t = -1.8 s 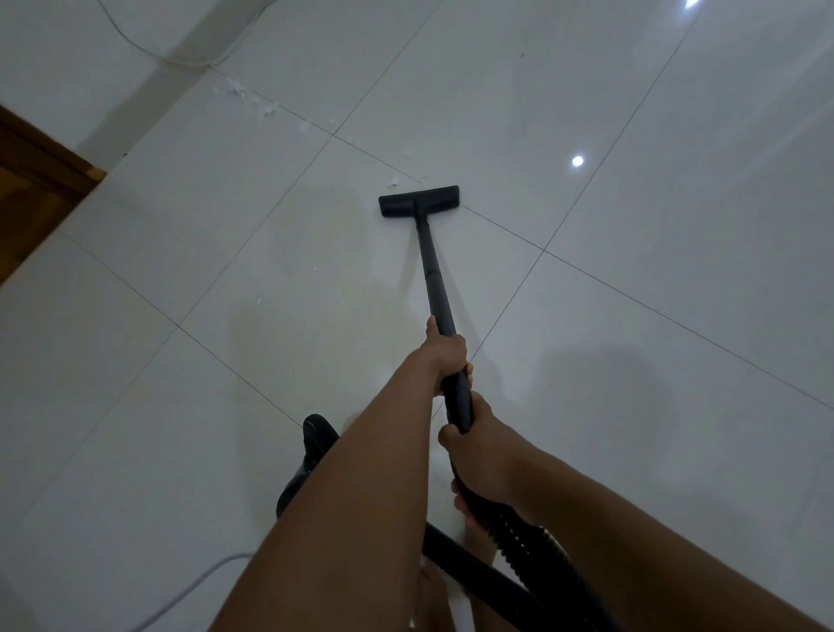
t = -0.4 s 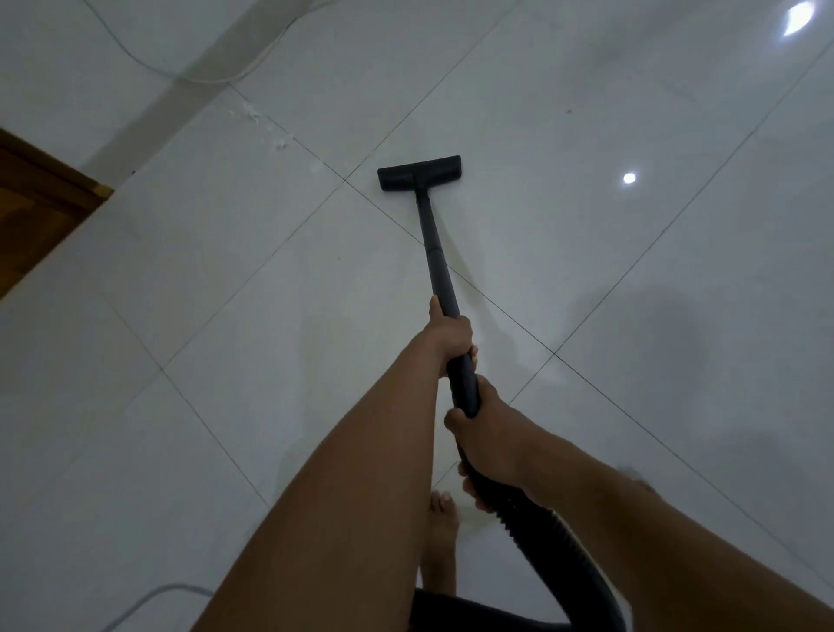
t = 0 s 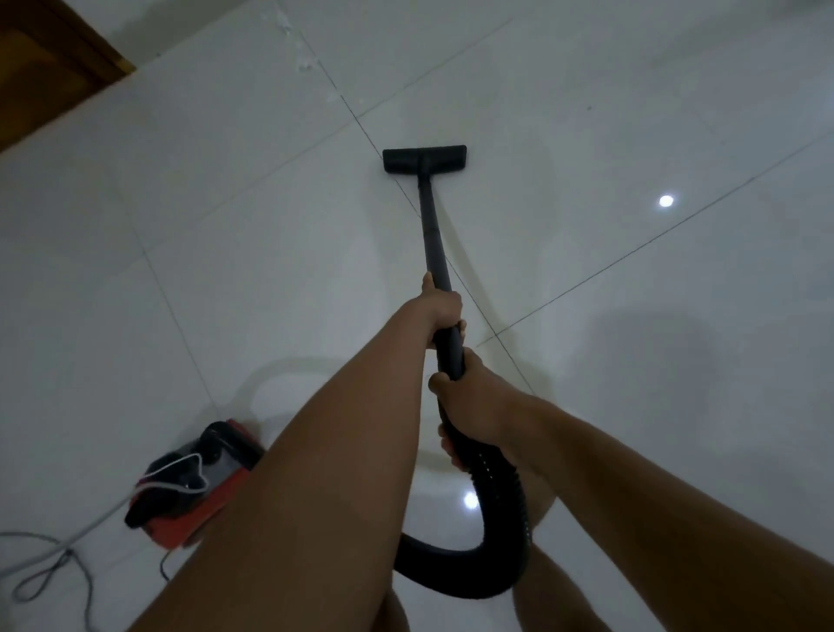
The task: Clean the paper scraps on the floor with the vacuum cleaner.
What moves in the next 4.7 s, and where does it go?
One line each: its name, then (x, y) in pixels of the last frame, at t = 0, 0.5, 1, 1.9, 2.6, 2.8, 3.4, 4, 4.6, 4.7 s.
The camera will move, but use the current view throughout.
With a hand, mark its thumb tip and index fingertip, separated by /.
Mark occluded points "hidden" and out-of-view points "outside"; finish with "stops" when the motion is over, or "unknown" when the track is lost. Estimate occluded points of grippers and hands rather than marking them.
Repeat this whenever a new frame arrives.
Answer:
black vacuum wand with hose and floor nozzle: (438, 267) (487, 297) (464, 249) (529, 319) (446, 196) (419, 160) (364, 62) outside outside outside
left hand: (452, 306)/(435, 275) (507, 338)/(479, 312) (485, 276)/(451, 261) (549, 342)/(504, 325) (479, 232)/(443, 224) (453, 197)/(421, 191) (398, 104)/(369, 108) (348, 42)/(324, 49) (310, 1)/(287, 10) (309, 3)/(287, 11)
right hand: (437, 380)/(444, 354) (533, 444)/(527, 453) (502, 337)/(498, 309) (597, 435)/(588, 402) (512, 291)/(503, 255) (475, 245)/(471, 218) (408, 124)/(404, 109) (346, 36)/(348, 30) outside outside

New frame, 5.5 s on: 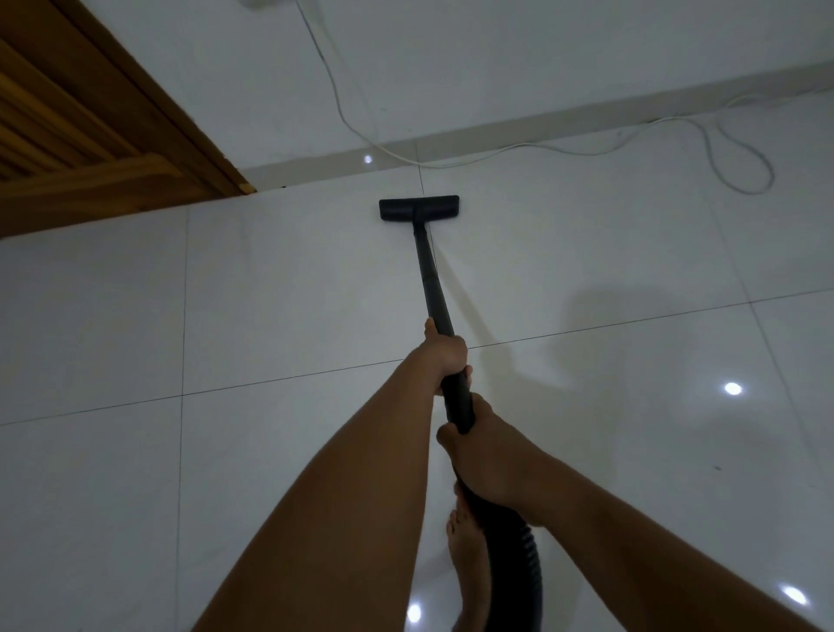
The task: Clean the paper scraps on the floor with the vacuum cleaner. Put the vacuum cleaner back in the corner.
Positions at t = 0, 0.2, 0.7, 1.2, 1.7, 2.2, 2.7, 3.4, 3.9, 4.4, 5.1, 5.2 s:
black vacuum wand with hose and floor nozzle: (438, 306) (434, 272) (423, 227) (444, 302) (485, 424) (527, 577) outside hidden hidden hidden outside outside
left hand: (456, 347)/(434, 320) (449, 311)/(434, 288) (440, 262)/(435, 250) (458, 332)/(445, 310) (501, 452)/(477, 421) (539, 604)/(506, 546) outside outside outside outside outside outside
right hand: (443, 427)/(449, 394) (433, 376)/(435, 361) (417, 304)/(425, 318) (446, 402)/(452, 386) (507, 592)/(512, 528) outside outside unknown

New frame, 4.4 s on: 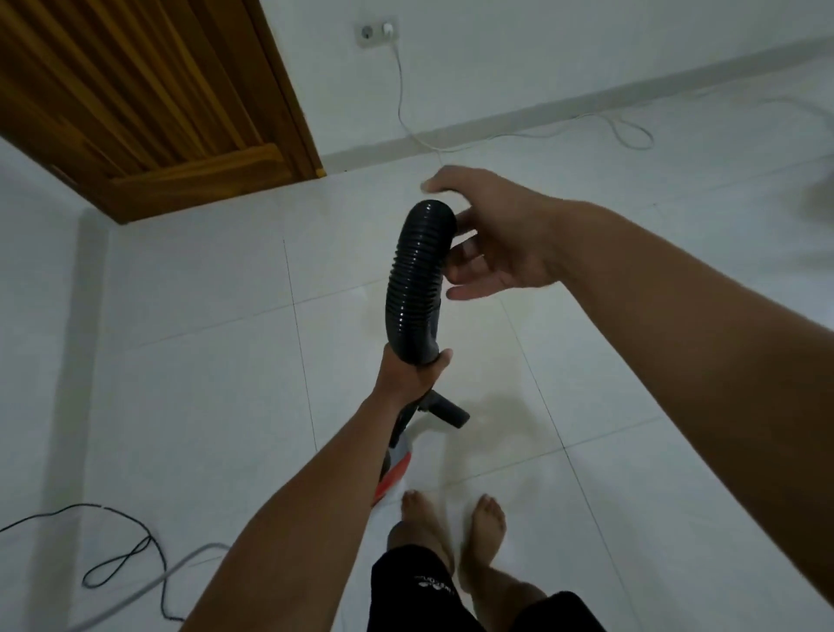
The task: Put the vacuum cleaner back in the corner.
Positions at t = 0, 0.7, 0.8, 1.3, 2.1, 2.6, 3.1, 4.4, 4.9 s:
black vacuum wand with hose and floor nozzle: (420, 287) (393, 302) (392, 307) (374, 337) (375, 341) (374, 346) (375, 348) (376, 361) (356, 320)
red and black vacuum cleaner canister: (391, 469) (391, 469) (391, 469) (391, 469) (391, 469) (391, 469) (391, 469) (372, 480) (354, 455)
left hand: (451, 356)/(431, 345) (401, 346)/(391, 317) (403, 346)/(396, 318) (339, 477)/(339, 431) (331, 505)/(335, 453) (331, 498)/(332, 450) (331, 495)/(330, 450) (373, 449)/(365, 463) (361, 432)/(351, 420)
right hand: (422, 201)/(429, 240) (356, 395)/(389, 356) (359, 383)/(386, 357) (359, 359)/(369, 346) (362, 355)/(371, 344) (359, 356)/(368, 349) (361, 362)/(370, 349) (361, 375)/(370, 362) (335, 341)/(349, 320)

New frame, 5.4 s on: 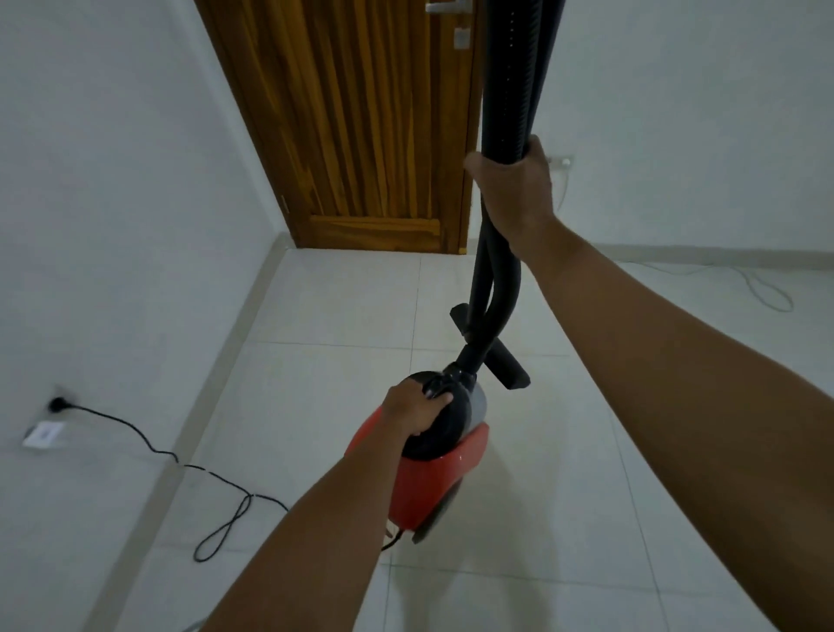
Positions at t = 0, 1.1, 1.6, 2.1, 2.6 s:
black vacuum wand with hose and floor nozzle: (506, 156) outside (227, 9) (236, 76) (252, 144)
red and black vacuum cleaner canister: (427, 450) (297, 244) (256, 199) (252, 211) (267, 251)
left hand: (453, 391)/(433, 393) (292, 209)/(283, 228) (255, 177)/(251, 189) (254, 192)/(249, 207) (268, 230)/(265, 251)
right hand: (468, 163)/(489, 145) (235, 7)/(251, 16) (195, 10)/(219, 12) (218, 79)/(233, 78) (240, 148)/(253, 143)

